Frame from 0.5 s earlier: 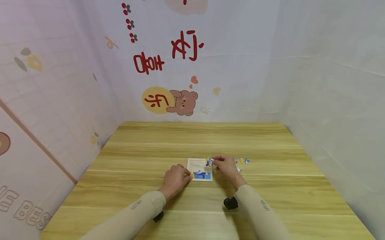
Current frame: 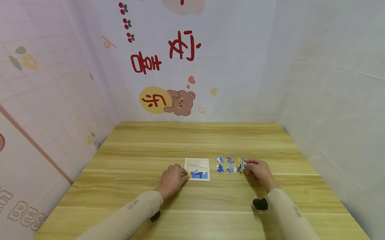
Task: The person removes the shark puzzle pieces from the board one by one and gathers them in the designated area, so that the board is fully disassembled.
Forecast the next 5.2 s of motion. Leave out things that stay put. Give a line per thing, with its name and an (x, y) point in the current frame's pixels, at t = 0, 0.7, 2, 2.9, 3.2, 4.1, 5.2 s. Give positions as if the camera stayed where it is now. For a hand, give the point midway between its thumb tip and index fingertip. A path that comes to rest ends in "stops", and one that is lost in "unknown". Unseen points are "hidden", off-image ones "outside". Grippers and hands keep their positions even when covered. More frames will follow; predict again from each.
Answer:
light blue corner puzzle piece: (204, 175) (204, 175) (204, 176) (205, 175) (214, 178) (219, 179) (222, 179)
left hand: (188, 178) (187, 178) (196, 177) (196, 177) (195, 177) (195, 177) (186, 177)
right hand: (245, 166) (248, 167) (205, 176) (207, 174) (217, 176) (223, 177) (196, 176)

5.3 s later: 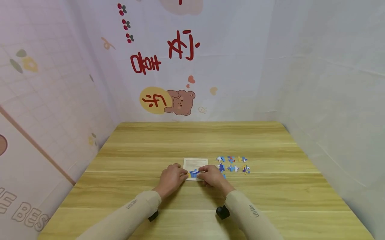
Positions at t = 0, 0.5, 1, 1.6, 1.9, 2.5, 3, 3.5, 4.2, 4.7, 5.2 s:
blue and white edge puzzle piece: (194, 173) (194, 173) (196, 170) (222, 171) (231, 175) stops
right hand: (197, 175) (196, 174) (199, 172) (224, 173) (233, 178) (234, 180) (209, 174) (190, 176) (189, 176) (189, 176) (197, 172)

